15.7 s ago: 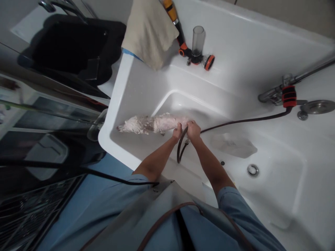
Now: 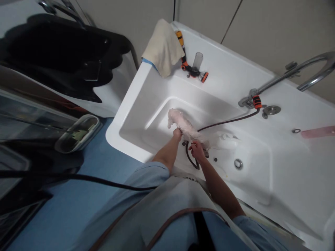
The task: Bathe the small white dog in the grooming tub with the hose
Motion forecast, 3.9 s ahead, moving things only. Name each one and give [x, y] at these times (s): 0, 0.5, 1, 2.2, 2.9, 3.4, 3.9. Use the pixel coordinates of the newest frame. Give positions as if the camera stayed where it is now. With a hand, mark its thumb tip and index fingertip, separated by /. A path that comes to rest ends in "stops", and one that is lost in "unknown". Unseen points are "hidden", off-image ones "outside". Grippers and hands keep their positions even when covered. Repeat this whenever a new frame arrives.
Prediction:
right hand: [190, 143]/[191, 143] [193, 141]/[193, 140] [194, 129]/[192, 129] [190, 127]/[192, 128] [189, 128]/[191, 128] [189, 129]/[191, 127] [193, 128]/[191, 127]

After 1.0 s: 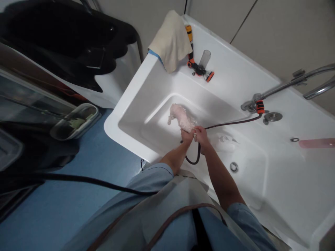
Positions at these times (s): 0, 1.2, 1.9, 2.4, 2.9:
left hand: [194, 130]/[186, 128] [188, 132]/[185, 131] [187, 131]/[188, 132] [187, 131]/[186, 133] [184, 125]/[183, 128]

